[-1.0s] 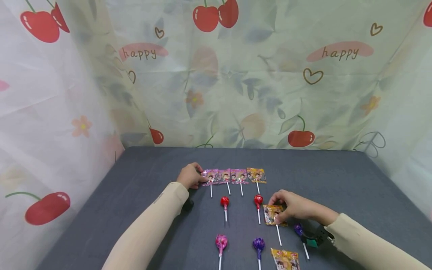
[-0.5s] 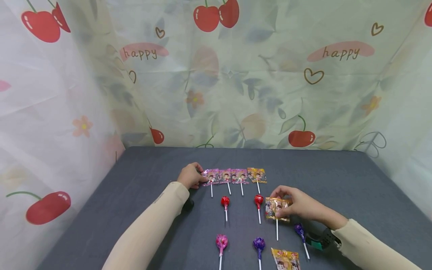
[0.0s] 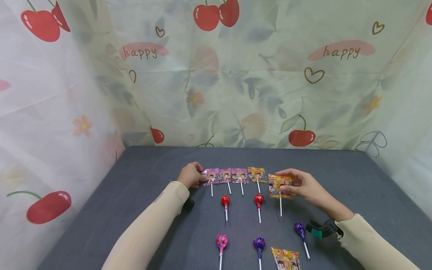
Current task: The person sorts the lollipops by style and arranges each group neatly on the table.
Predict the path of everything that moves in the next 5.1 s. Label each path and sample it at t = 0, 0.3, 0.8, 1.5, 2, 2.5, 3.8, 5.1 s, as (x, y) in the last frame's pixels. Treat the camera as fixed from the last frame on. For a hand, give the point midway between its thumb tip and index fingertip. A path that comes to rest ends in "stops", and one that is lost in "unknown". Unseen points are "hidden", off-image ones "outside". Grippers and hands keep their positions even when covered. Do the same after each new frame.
orange packet lollipop: (279, 186) (280, 170) (278, 170) (276, 175) stops
right hand: (275, 178) (282, 163) (277, 165) (277, 170) (277, 170) (277, 170) (277, 248) (275, 251)

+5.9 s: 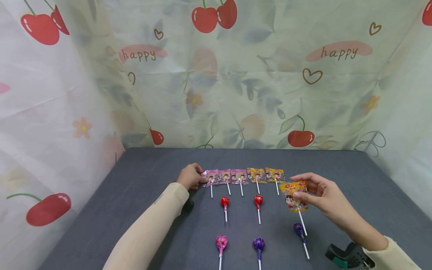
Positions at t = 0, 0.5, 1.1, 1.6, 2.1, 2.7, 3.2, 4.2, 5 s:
orange packet lollipop: (295, 196) (296, 169) (293, 174) stops
pink round lollipop: (221, 245) (221, 245) (221, 245) (221, 245) (221, 245) (221, 245) (221, 245) (221, 243) (211, 229)
left hand: (206, 175) (206, 175) (205, 175) (206, 175) (206, 175) (205, 171) (209, 172) (225, 238) (215, 221)
right hand: (289, 185) (293, 161) (291, 166) (291, 171) stops

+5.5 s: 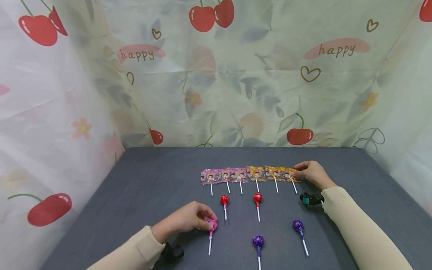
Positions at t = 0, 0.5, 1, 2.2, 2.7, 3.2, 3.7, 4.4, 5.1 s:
purple round lollipop: (259, 245) (259, 245) (259, 245) (252, 242) (227, 226) (223, 233) stops
right hand: (290, 169) (291, 166) (287, 152) (247, 236) (226, 220) (221, 228) stops

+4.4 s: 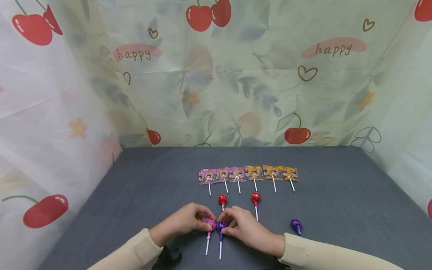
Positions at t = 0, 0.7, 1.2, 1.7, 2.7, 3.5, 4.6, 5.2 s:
purple round lollipop: (296, 227) (296, 227) (296, 227) (296, 227) (295, 225) (255, 211) (231, 232) (231, 232)
right hand: (218, 224) (219, 224) (237, 210) (272, 191) (288, 221) (250, 207) (228, 227) (227, 226)

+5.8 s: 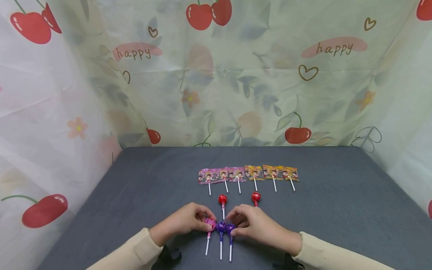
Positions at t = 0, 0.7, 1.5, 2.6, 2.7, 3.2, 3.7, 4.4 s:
red round lollipop: (256, 199) (256, 199) (256, 198) (245, 218) (243, 224) (240, 231) stops
right hand: (228, 222) (251, 184) (252, 194) (241, 214) (240, 218) (237, 226) stops

